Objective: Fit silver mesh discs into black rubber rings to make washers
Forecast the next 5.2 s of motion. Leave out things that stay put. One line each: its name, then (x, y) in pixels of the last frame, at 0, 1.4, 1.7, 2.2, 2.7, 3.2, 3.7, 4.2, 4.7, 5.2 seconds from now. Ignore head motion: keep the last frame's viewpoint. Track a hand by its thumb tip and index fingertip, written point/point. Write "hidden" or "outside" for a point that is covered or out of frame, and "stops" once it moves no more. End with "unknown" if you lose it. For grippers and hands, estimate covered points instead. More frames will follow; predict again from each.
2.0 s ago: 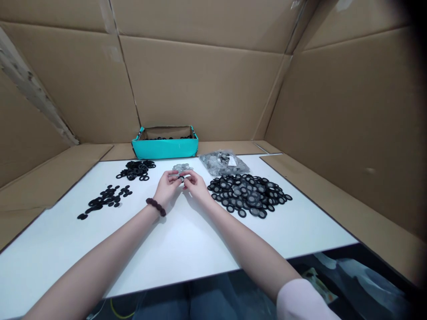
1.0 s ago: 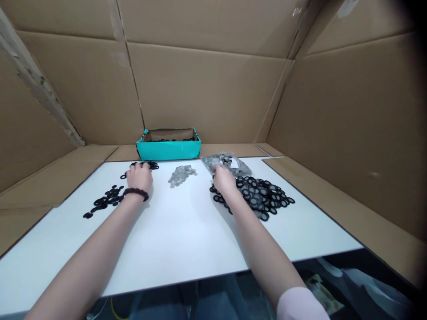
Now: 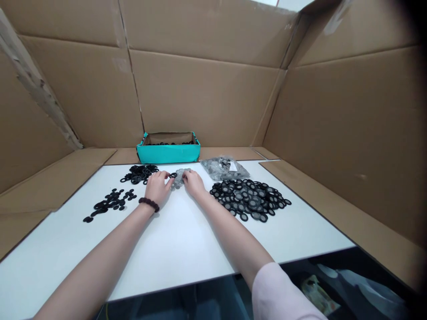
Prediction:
black rubber ring: (173, 175) (185, 182) (186, 179) (186, 182) (187, 186) (186, 184) (186, 185) (184, 186) (186, 188) (187, 189)
left hand: (172, 178)/(170, 178) (180, 185)/(183, 186) (172, 180)/(172, 180) (152, 173)/(153, 176) (186, 186)/(187, 188) (186, 184)/(182, 189) (188, 184)/(184, 191) (183, 184)/(186, 184) (185, 188)/(186, 187) (187, 189)/(184, 193)
right hand: (185, 178)/(182, 178) (185, 185)/(183, 182) (186, 181)/(188, 183) (183, 183)/(187, 182) (184, 190)/(189, 187) (185, 187)/(189, 185) (185, 186)/(188, 185) (183, 188)/(184, 189) (183, 192)/(185, 193) (187, 192)/(188, 191)

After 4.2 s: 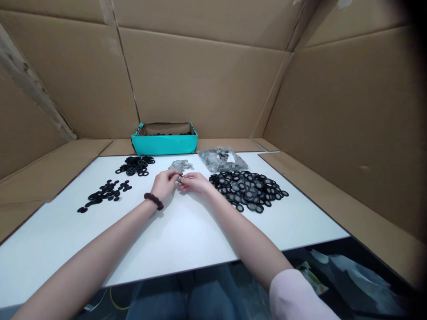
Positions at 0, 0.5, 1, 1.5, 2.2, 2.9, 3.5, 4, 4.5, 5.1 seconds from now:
left hand: (178, 175)/(182, 175) (180, 179)/(182, 178) (182, 180)/(179, 184) (180, 177)/(184, 175) (182, 178)/(180, 179) (182, 177)/(181, 179) (183, 177)/(180, 177) (179, 177)/(183, 175) (181, 179)/(182, 179) (185, 178)/(181, 182)

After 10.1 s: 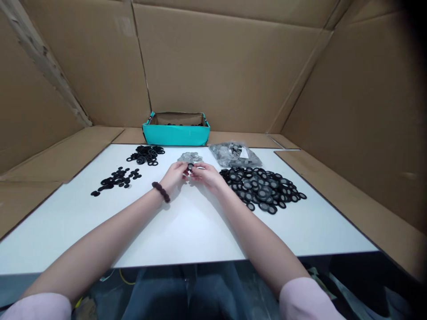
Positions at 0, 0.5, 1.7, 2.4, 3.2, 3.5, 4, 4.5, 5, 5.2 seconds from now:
black rubber ring: (190, 166) (190, 165) (188, 166) (188, 165) (188, 165) (189, 167) (192, 176) (222, 170) hidden hidden
left hand: (191, 164)/(192, 168) (191, 163)/(193, 168) (191, 165)/(190, 169) (189, 164)/(189, 167) (188, 165)/(188, 167) (190, 168)/(189, 171) (196, 178)/(194, 180) (141, 159)/(137, 157) (156, 152)/(157, 149) (167, 156)/(168, 153)
right hand: (189, 168)/(192, 166) (191, 164)/(192, 166) (191, 166)/(188, 163) (190, 165)/(192, 164) (190, 165)/(190, 162) (191, 166)/(188, 165) (195, 171)/(187, 176) (226, 168)/(222, 168) (206, 163)/(205, 163) (197, 163)/(195, 162)

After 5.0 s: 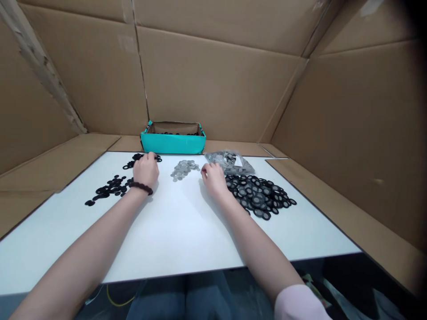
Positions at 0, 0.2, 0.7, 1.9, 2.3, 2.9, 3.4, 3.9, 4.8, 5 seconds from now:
black rubber ring: hidden (167, 162) (168, 162) (193, 181) stops
left hand: (155, 161)/(155, 159) (165, 166)/(166, 163) (168, 166)/(169, 163) (193, 181)/(195, 182) (193, 182)/(192, 182) (190, 180)/(187, 184) (191, 179)/(189, 183) (192, 178)/(190, 182) (192, 180)/(192, 182) (192, 179)/(195, 179)
right hand: (204, 172)/(203, 172) (195, 172)/(192, 171) (191, 166)/(188, 166) (188, 185)/(192, 186) (189, 184)/(191, 186) (192, 183)/(193, 185) (193, 181)/(194, 184) (194, 181)/(194, 185) stops

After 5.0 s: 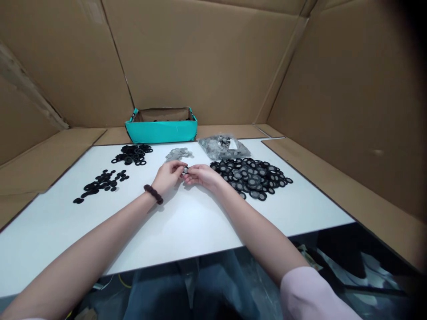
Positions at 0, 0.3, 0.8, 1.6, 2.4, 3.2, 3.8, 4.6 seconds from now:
left hand: (184, 167)/(188, 167) (184, 170)/(189, 170) (186, 171)/(184, 175) (185, 168)/(186, 165) (186, 171)/(185, 175) (186, 169)/(189, 169) (187, 175)/(185, 177) (187, 171)/(189, 168)

